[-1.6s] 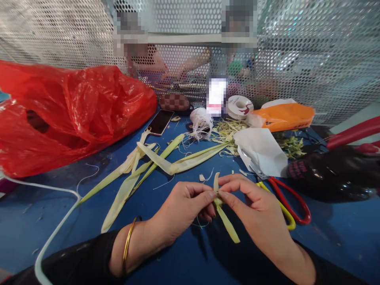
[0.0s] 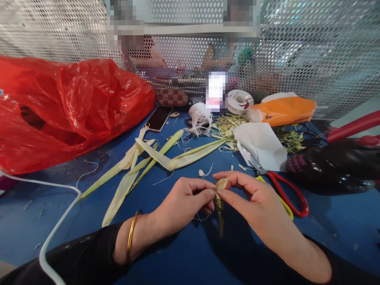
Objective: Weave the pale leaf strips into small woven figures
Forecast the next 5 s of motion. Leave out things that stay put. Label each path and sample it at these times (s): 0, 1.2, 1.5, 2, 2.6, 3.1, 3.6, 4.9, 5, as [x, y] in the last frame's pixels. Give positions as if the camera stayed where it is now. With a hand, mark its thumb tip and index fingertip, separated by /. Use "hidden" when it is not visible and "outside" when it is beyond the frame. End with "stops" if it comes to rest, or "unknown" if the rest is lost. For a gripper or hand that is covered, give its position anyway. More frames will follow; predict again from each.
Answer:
small woven pale leaf figure: [218, 196] [216, 189] [219, 190] [213, 189] [215, 190] [216, 191] [216, 189] [213, 192] [214, 194]
left hand: [219, 192]/[222, 203] [227, 197]/[225, 191] [226, 194]/[228, 196] [219, 193]/[221, 202] [226, 197]/[217, 196] [228, 198]/[219, 195] [222, 192]/[219, 193] [221, 197]/[216, 198] [223, 199]/[218, 200]
right hand: [222, 188]/[226, 196] [223, 183]/[223, 191] [224, 183]/[226, 195] [216, 186]/[219, 194] [222, 182]/[222, 190] [220, 183]/[223, 192] [218, 185]/[223, 193] [217, 188]/[220, 193] [217, 190]/[223, 199]

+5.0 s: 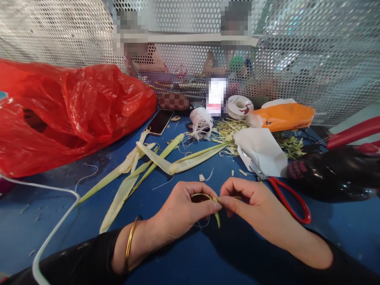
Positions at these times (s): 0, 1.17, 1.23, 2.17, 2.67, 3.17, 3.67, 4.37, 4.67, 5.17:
small woven pale leaf figure: [215, 200] [216, 198] [216, 198] [213, 201] [217, 198] [216, 199] [212, 195] [210, 196] [213, 195] [183, 163]
left hand: [225, 205]/[219, 206] [223, 202]/[219, 204] [220, 201]/[219, 204] [219, 199]/[219, 204] [223, 201]/[219, 203] [221, 196]/[221, 205] [215, 197]/[220, 201] [216, 198]/[218, 203] [215, 197]/[216, 202] [187, 157]/[185, 163]
right hand: [218, 196]/[224, 205] [226, 195]/[227, 205] [224, 195]/[227, 206] [228, 194]/[218, 198] [225, 193]/[227, 202] [227, 193]/[224, 202] [222, 194]/[224, 203] [219, 195]/[226, 204] [217, 191]/[224, 202] [211, 203]/[211, 206]

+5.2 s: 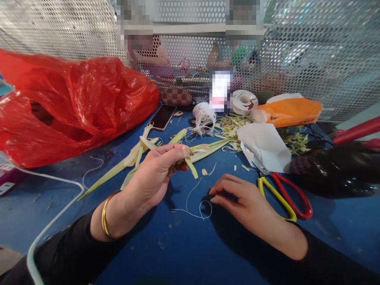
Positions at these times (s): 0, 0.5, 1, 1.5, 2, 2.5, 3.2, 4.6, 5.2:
small woven pale leaf figure: [186, 156] [199, 170] [219, 208] [208, 180] [218, 193] [212, 176] [215, 176] [217, 200] [212, 180]
short white thread: [202, 214] [201, 203] [214, 205] [230, 209] [227, 196] [224, 186] [226, 181] [214, 179] [212, 187]
left hand: [191, 151]/[189, 156] [205, 167]/[204, 174] [222, 209]/[221, 211] [215, 179]/[213, 183] [225, 193]/[221, 195] [215, 174]/[211, 179] [217, 175]/[214, 180] [221, 205]/[225, 209] [214, 180]/[215, 186]
right hand: [213, 196]/[213, 198] [220, 183]/[223, 191] [218, 188]/[226, 195] [224, 180]/[223, 182] [225, 183]/[226, 191] [225, 180]/[226, 186] [228, 178]/[228, 186] [223, 192]/[223, 197] [215, 184]/[220, 196]

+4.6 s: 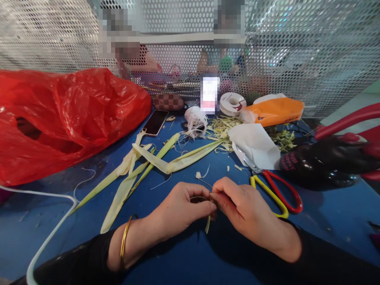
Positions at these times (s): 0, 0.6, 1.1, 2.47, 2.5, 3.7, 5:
small woven pale leaf figure: [210, 203] [204, 184] [201, 184] [215, 204] [215, 204] [202, 190] [211, 204]
short white thread: [205, 183] [205, 190] [204, 196] hidden hidden hidden hidden
left hand: [214, 208]/[219, 212] [206, 184]/[207, 189] [205, 185]/[206, 189] [211, 209]/[220, 206] [211, 209]/[221, 204] [209, 193]/[209, 191] [211, 206]/[216, 206]
right hand: [216, 195]/[217, 200] [207, 187]/[213, 198] [209, 203]/[204, 208] [213, 187]/[220, 199] [212, 187]/[220, 199] [215, 198]/[208, 198] [207, 194]/[215, 204]

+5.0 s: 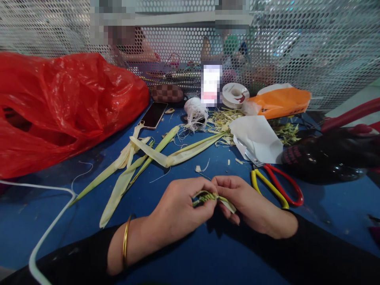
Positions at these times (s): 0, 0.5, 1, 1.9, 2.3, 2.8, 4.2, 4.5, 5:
small woven pale leaf figure: [211, 197] [200, 177] [205, 194] [201, 178] [201, 178] [205, 185] [204, 187] [204, 194] [204, 195]
short white thread: hidden [203, 188] [211, 183] [206, 188] [206, 189] [208, 188] hidden [210, 184] [208, 185]
left hand: [210, 199]/[216, 200] [210, 178]/[205, 178] [212, 199]/[215, 200] [208, 179]/[203, 179] [208, 182]/[203, 180] [211, 185]/[207, 181] [212, 182]/[206, 187] [209, 181]/[207, 188] [211, 182]/[209, 189]
right hand: [206, 187]/[215, 197] [214, 194]/[205, 194] [219, 184]/[216, 191] [210, 186]/[210, 193] [212, 190]/[211, 201] [207, 194]/[205, 198] [213, 193]/[211, 203] [216, 181]/[217, 194] [212, 183]/[214, 189]

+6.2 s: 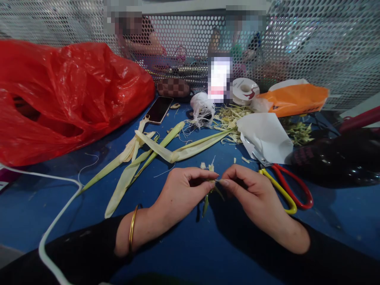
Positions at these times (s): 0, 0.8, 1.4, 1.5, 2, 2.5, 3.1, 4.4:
short white thread: [217, 181] [220, 173] [215, 177] [215, 178] [216, 175] [216, 176] stops
left hand: [217, 183]/[220, 178] [214, 177]/[213, 184] [217, 181]/[217, 185] [216, 184]/[218, 188] [217, 182]/[216, 186] [214, 177]/[213, 181] [210, 170]/[209, 174] [214, 177]/[211, 182]
right hand: [221, 179]/[226, 190] [228, 165]/[238, 183] [215, 179]/[218, 183] [215, 180]/[218, 183] [215, 176]/[221, 185] [214, 177]/[219, 185] [215, 174]/[220, 183] [221, 179]/[224, 188]

